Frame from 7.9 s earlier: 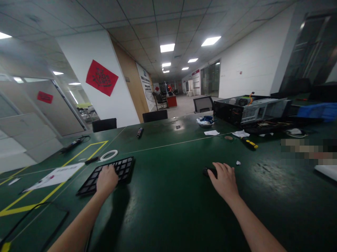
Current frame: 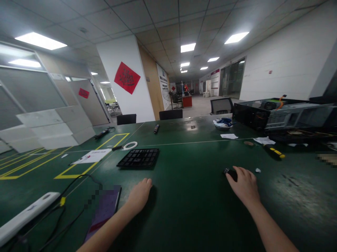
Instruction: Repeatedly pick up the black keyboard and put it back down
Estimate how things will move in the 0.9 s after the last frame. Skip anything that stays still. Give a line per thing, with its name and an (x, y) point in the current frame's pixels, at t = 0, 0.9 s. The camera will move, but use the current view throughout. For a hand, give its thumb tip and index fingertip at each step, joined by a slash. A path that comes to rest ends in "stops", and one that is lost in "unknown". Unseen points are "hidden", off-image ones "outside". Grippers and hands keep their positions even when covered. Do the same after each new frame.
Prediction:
left hand: (151, 187)/(152, 189) (148, 159)/(144, 161)

